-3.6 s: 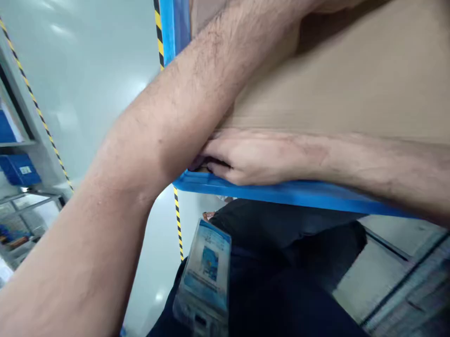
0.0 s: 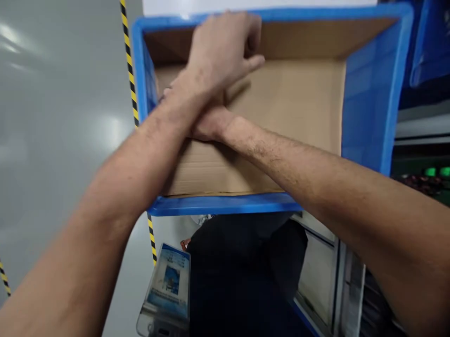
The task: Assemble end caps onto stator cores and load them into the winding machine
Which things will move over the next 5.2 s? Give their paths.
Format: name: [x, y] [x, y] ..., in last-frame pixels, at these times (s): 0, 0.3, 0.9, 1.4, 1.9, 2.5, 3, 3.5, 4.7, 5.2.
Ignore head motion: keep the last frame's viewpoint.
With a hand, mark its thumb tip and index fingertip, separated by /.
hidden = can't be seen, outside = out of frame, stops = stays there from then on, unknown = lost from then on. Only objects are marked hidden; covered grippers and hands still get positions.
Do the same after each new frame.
bunch of copper-wound stators: hidden hidden [441, 193] [441, 193] [409, 185] [380, 92] [327, 69] [324, 85] [355, 16] [355, 16]
right hand: [169, 133]/[160, 126] [176, 185]/[167, 188] [250, 153]/[263, 111] outside [394, 188]/[402, 179] [408, 111]/[389, 80] [347, 77]/[346, 51] [293, 110]/[293, 102] outside outside

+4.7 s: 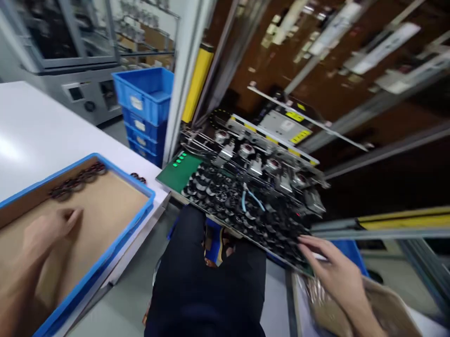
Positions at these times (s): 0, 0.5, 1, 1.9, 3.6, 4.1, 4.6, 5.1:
pair of steel stator cores: hidden hidden hidden hidden [338, 279] [368, 287] [370, 294] [360, 284]
black plastic end cap: hidden hidden hidden hidden outside [384, 292] [381, 300] [358, 274]
black plastic end cap: hidden hidden hidden hidden outside [430, 325] [418, 332] [398, 311]
right hand: [300, 249]/[298, 246] outside outside outside [413, 331]/[396, 324] [377, 295]/[400, 288] [372, 300]/[393, 296] [382, 319]/[408, 297]

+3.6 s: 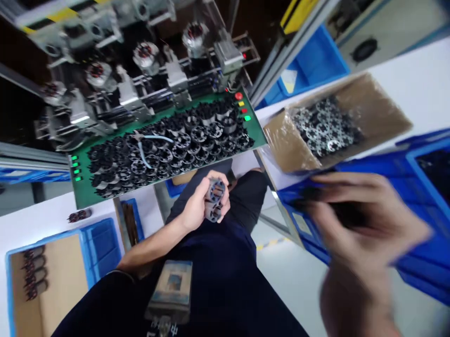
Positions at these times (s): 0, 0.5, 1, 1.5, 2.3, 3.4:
pair of steel stator cores: [215, 199] [229, 196] [234, 202] [230, 191] [224, 188] [224, 187]
black plastic end cap: [309, 197] [241, 192] [244, 199] [229, 179] [233, 179] [228, 176]
black plastic end cap: [348, 213] [278, 203] [274, 212] [256, 202] [235, 203] [233, 198]
left hand: [211, 175]/[224, 185] [223, 185]/[244, 172] [233, 200]/[254, 179] [223, 166]/[230, 171] [210, 168]/[238, 170] [209, 161]/[231, 171]
right hand: [294, 186]/[288, 182] [247, 189]/[245, 183] [247, 196]/[248, 192] [249, 217]/[258, 184] [229, 216]/[238, 193] [226, 211]/[232, 195]

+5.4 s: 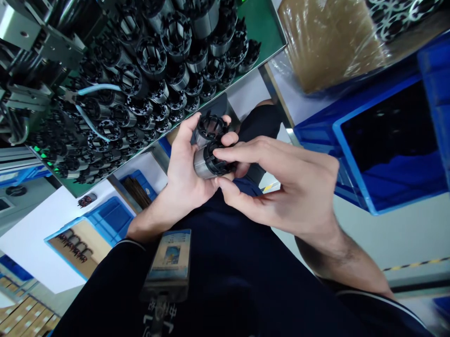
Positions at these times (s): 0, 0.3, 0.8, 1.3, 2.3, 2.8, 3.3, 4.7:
pair of steel stator cores: [208, 148] [210, 148] [209, 147] [219, 144] [218, 178] [215, 171] [278, 176] [251, 152]
black plastic end cap: hidden hidden hidden hidden hidden hidden [317, 167] [258, 138]
black plastic end cap: hidden hidden hidden hidden hidden hidden [349, 175] [266, 166]
left hand: [182, 101]/[218, 115] [188, 106]/[223, 115] [181, 98]/[223, 121] [189, 129]/[210, 119] [214, 160]/[229, 163] [214, 143]/[223, 157] [276, 138]/[296, 146] [278, 126]/[260, 130]
right hand: [226, 178]/[212, 166] [225, 172]/[220, 160] [222, 173]/[219, 173] [228, 166]/[241, 143] [349, 114]/[358, 121] [354, 134]/[372, 122] [305, 195]/[384, 172] [251, 185]/[276, 162]

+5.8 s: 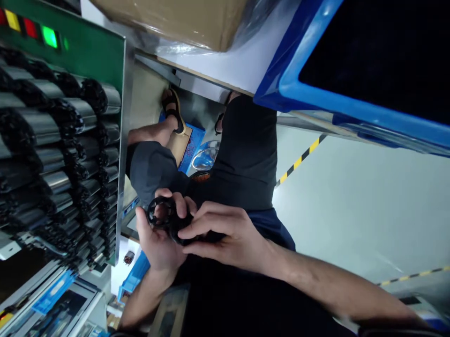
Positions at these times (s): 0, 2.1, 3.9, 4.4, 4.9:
pair of steel stator cores: [169, 220] [174, 200] [194, 245] [176, 239] hidden
black plastic end cap: [161, 212] [172, 189] [191, 222] [169, 221] hidden
black plastic end cap: [182, 230] [176, 209] outside [145, 326] hidden
left hand: [134, 200]/[169, 199] [163, 177]/[182, 183] [155, 218]/[190, 206] [138, 212]/[169, 201] unknown
right hand: [181, 253]/[177, 238] [179, 209]/[175, 216] outside outside/[147, 327] outside/[58, 323]

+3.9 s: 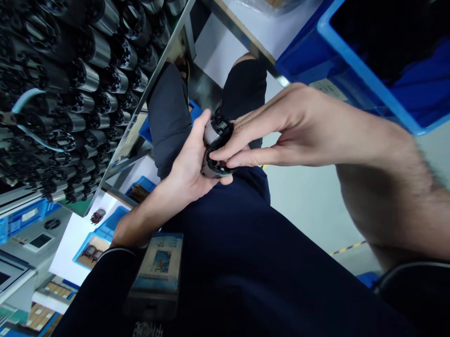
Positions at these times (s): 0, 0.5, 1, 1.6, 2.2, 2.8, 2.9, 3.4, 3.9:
pair of steel stator cores: [215, 150] [201, 141] hidden hidden [151, 212] [41, 174] [24, 136] [35, 99] [31, 100]
black plastic end cap: [221, 124] [202, 120] hidden hidden hidden hidden hidden hidden hidden
black plastic end cap: [219, 161] [201, 149] hidden hidden hidden hidden hidden hidden hidden
pliers with light blue handles: [25, 117] [25, 117] [25, 117] [25, 117] [45, 139] hidden hidden outside [92, 90]
left hand: [198, 105]/[220, 116] [184, 95]/[206, 104] unknown
right hand: [231, 170]/[210, 167] [210, 166]/[194, 162] [209, 144]/[175, 73] [151, 162]/[130, 140] [22, 123]/[40, 128] unknown

